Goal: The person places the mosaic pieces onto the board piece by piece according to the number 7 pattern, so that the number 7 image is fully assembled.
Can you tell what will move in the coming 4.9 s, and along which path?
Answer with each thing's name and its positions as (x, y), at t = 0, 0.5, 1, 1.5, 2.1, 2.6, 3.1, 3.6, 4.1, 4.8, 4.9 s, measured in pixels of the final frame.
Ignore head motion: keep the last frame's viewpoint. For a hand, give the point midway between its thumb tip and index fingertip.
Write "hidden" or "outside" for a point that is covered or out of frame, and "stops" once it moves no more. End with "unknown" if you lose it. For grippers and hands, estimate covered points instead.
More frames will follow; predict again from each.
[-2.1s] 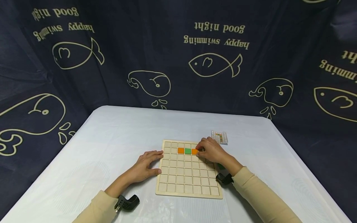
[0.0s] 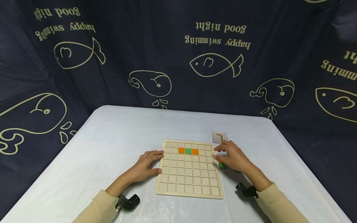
green square mosaic tile: (222, 166) (222, 166) (222, 166) (222, 166) (222, 166) (222, 168) (221, 169) (221, 168) (218, 165) (211, 162) (209, 160)
right hand: (215, 155) (222, 160) (225, 166) (227, 168) (226, 168) (225, 170) (224, 171) (225, 170) (222, 168) (213, 163) (212, 161)

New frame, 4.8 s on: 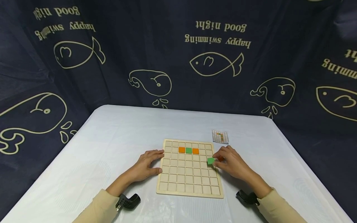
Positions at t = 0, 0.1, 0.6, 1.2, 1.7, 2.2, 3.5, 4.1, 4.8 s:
green square mosaic tile: (211, 161) (210, 159) (204, 157) (200, 156) (197, 154) (196, 156) stops
right hand: (214, 162) (212, 161) (208, 158) (203, 157) (200, 156) (199, 157) (200, 156) (209, 153) (219, 154)

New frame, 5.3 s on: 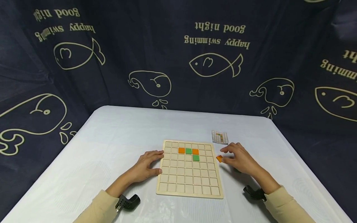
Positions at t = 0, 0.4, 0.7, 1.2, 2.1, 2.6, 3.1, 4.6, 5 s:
right hand: (223, 157) (224, 158) (223, 159) (222, 160) (222, 161) (223, 162) (224, 161) (220, 161) (217, 161)

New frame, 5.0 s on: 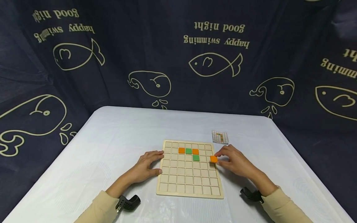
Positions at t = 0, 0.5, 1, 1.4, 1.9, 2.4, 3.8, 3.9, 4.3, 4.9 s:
orange square mosaic tile: (214, 159) (209, 160) (202, 160) (200, 162) (197, 163) stops
right hand: (217, 161) (212, 162) (205, 162) (202, 163) (199, 165) (199, 166) (200, 164) (201, 163) (208, 160) (218, 158)

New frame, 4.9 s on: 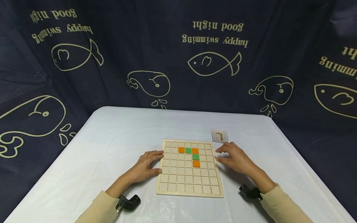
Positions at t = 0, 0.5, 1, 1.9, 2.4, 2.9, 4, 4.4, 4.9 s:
green square mosaic tile: (238, 167) (238, 167) (238, 167) (238, 167) (238, 167) (238, 167) (230, 164) (224, 162) (217, 163)
right hand: (218, 157) (228, 160) (234, 164) (240, 170) (240, 170) (240, 170) (234, 166) (227, 165) (220, 165)

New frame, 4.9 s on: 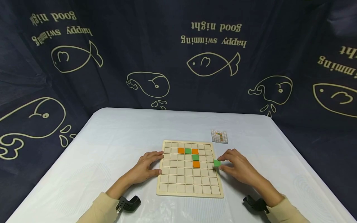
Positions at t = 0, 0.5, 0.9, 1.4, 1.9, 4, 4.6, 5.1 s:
green square mosaic tile: (217, 163) (209, 166) (204, 168) (199, 170) stops
right hand: (219, 166) (211, 169) (206, 170) (201, 172) (200, 173) (203, 169) (216, 162) (225, 157)

